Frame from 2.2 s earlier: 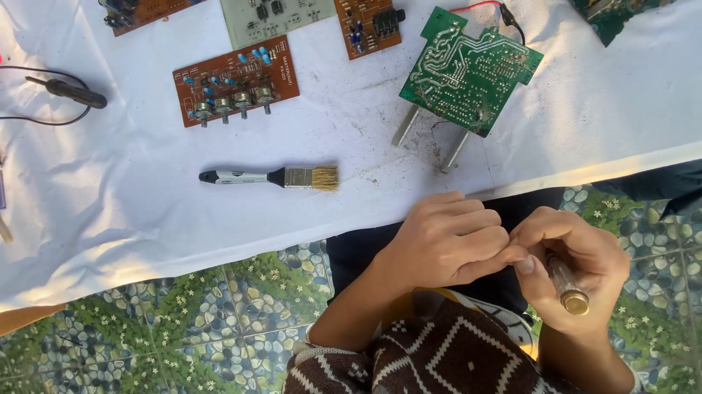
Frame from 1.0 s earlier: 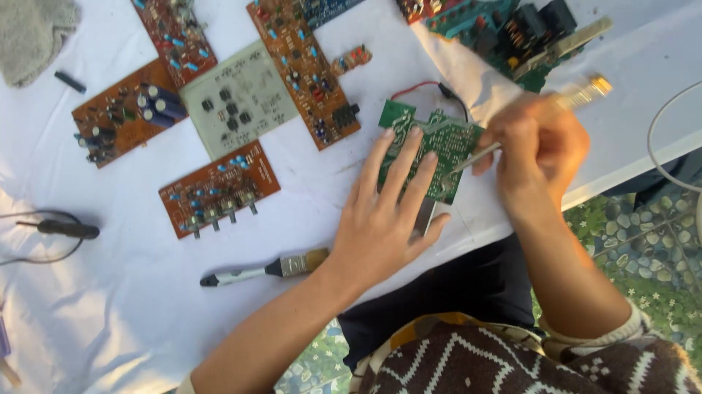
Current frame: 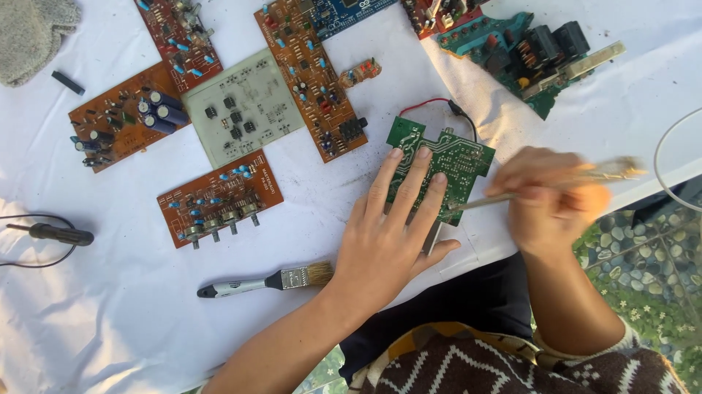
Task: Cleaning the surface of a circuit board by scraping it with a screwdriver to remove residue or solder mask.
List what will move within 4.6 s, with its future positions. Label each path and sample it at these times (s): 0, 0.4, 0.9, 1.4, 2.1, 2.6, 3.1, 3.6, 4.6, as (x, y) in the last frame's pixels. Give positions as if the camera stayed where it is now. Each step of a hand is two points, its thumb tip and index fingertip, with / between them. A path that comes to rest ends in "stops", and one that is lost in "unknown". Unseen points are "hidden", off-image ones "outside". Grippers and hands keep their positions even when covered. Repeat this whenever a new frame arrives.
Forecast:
clear-handled tester screwdriver: (554, 186) (582, 191) (553, 204) (561, 198) (552, 193) (550, 182) (556, 192) (552, 193) (550, 179)
left hand: (463, 238)/(441, 179) (461, 233)/(438, 179) (453, 220)/(439, 177) (452, 221)/(438, 178) (482, 259)/(438, 178) (453, 224)/(437, 206) (452, 223)/(442, 208) stops
right hand: (532, 189)/(520, 190) (593, 185)/(564, 185) (534, 214)/(510, 209) (559, 205)/(537, 196) (516, 195)/(520, 193) (507, 178)/(518, 177) (506, 191)/(520, 193) (503, 192)/(518, 189) (512, 177)/(520, 177)

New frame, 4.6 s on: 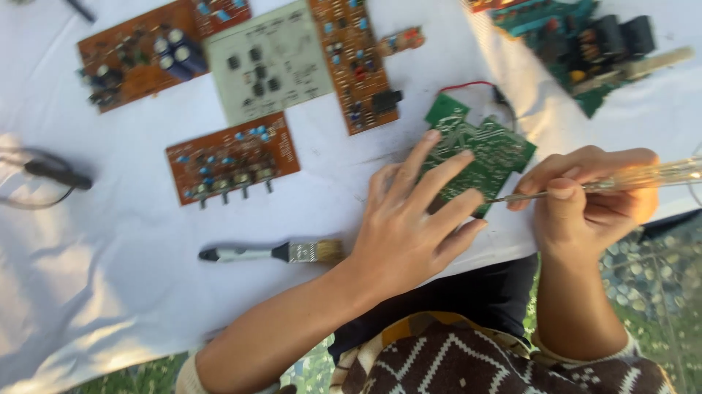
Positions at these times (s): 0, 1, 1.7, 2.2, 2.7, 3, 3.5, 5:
clear-handled tester screwdriver: (603, 184) (604, 192) (595, 198) (584, 200) (577, 211) (579, 227) (594, 211) (593, 185)
left hand: (486, 217)/(475, 204) (485, 215)/(473, 201) (486, 216)/(472, 203) (487, 217)/(470, 201) (485, 216)/(468, 203) (485, 216)/(462, 199) (485, 217)/(456, 202) (493, 215)/(465, 145)
right hand: (562, 177)/(566, 178) (594, 175)/(589, 178) (571, 189)/(582, 188) (539, 192)/(536, 188) (594, 231)/(529, 200) (624, 260)/(541, 205) (604, 215)/(561, 198) (594, 182)/(555, 165)

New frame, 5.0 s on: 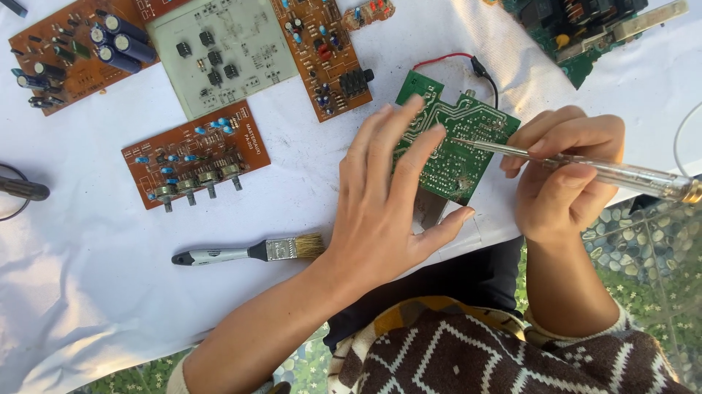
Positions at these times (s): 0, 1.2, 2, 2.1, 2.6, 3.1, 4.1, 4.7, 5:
clear-handled tester screwdriver: (581, 166) (468, 139) (457, 155) (456, 159) (450, 167) (452, 167) (463, 178) (474, 151) (496, 160)
green circuit board with red wire and heat sinks: (453, 139) (439, 136) (437, 139) (436, 139) (433, 140) (431, 143) (435, 147) (437, 147) (440, 149)
left hand: (475, 204)/(442, 130) (457, 202)/(430, 120) (452, 199)/(437, 127) (452, 198)/(437, 126) (449, 198)/(435, 127) (448, 199)/(435, 129) (454, 205)/(443, 133) stops
right hand: (582, 165)/(541, 146) (538, 4)/(502, 36) (486, 2)/(472, 56) (483, 8)/(475, 56) (476, 11)/(466, 50) (481, 12)/(470, 55) (503, 21)/(503, 72) (540, 36)/(524, 89) (585, 29)/(584, 90)

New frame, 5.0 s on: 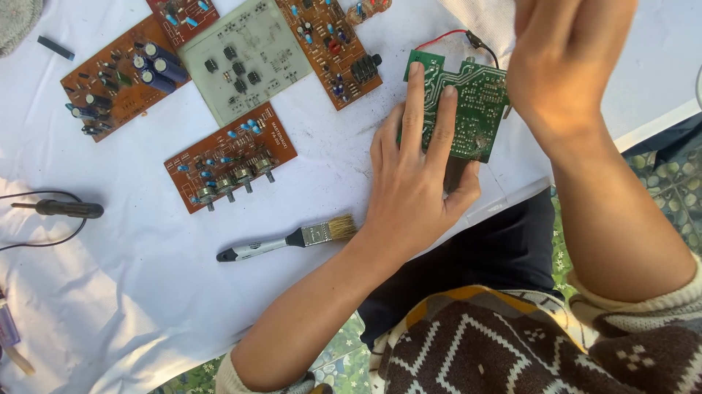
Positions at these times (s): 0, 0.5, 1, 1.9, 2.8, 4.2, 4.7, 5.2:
clear-handled tester screwdriver: (507, 112) hidden hidden hidden hidden (538, 91) (519, 123) (522, 124)
green circuit board with red wire and heat sinks: (453, 108) (455, 109) (453, 111) (455, 111) (453, 110) (463, 98) stops
left hand: (475, 162)/(453, 93) (475, 163)/(455, 93) (474, 164)/(452, 97) (477, 164)/(453, 94) (475, 162)/(454, 95) (491, 161)/(436, 82) (478, 156)/(412, 81) (480, 153)/(412, 79)
right hand: outside/(578, 27) outside/(574, 16) outside/(484, 8) outside/(526, 42) outside/(497, 32) (533, 92)/(530, 87) (509, 145)/(497, 120) (518, 142)/(503, 126)

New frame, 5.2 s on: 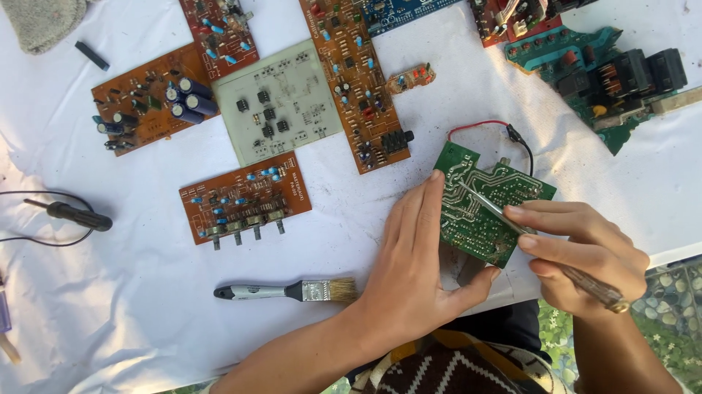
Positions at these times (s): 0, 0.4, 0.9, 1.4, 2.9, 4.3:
clear-handled tester screwdriver: (545, 248) (615, 255) (567, 147) (586, 191) (514, 192) (650, 199)
left hand: (496, 269)/(441, 178) (504, 295)/(434, 177) (492, 290)/(435, 188) (490, 299)/(406, 187) (500, 316)/(425, 193) outside/(404, 220)
right hand: (538, 267)/(525, 241) (617, 290)/(608, 257) (498, 181)/(513, 147) (499, 212)/(492, 198) (459, 208)/(469, 190) (637, 202)/(613, 176)

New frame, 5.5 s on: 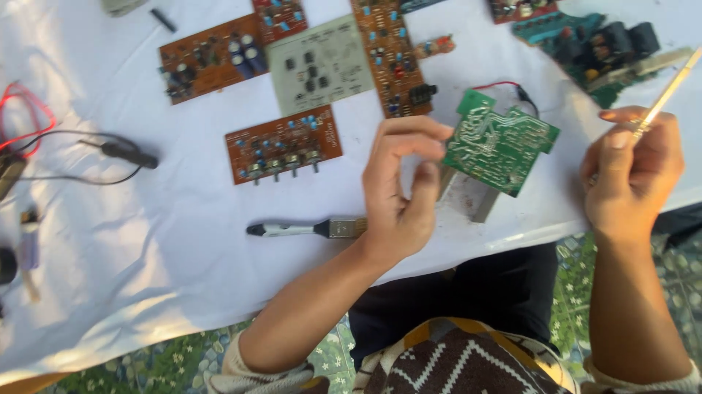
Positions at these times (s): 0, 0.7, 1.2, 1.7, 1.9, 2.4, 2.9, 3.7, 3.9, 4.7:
clear-handled tester screwdriver: (645, 120) (658, 131) (609, 110) (629, 106) (626, 104) (608, 112) (622, 121) (624, 74) (602, 115) (579, 203)
left hand: (424, 162)/(441, 159) (429, 177)/(439, 200) (441, 156)/(449, 179) (429, 142)/(442, 159) (430, 147)/(442, 166) (420, 141)/(434, 150) (515, 208)/(475, 138) (509, 204)/(450, 111) (495, 193)/(461, 124) (493, 186)/(458, 124)
right hand: (622, 130)/(610, 122) (680, 157)/(610, 130) (615, 137)/(636, 130) (634, 130)/(642, 111) (630, 129)/(640, 110) (614, 135)/(629, 124) (631, 132)/(635, 127) (636, 64)/(603, 112) (616, 106)/(585, 143) (579, 190)/(566, 229)

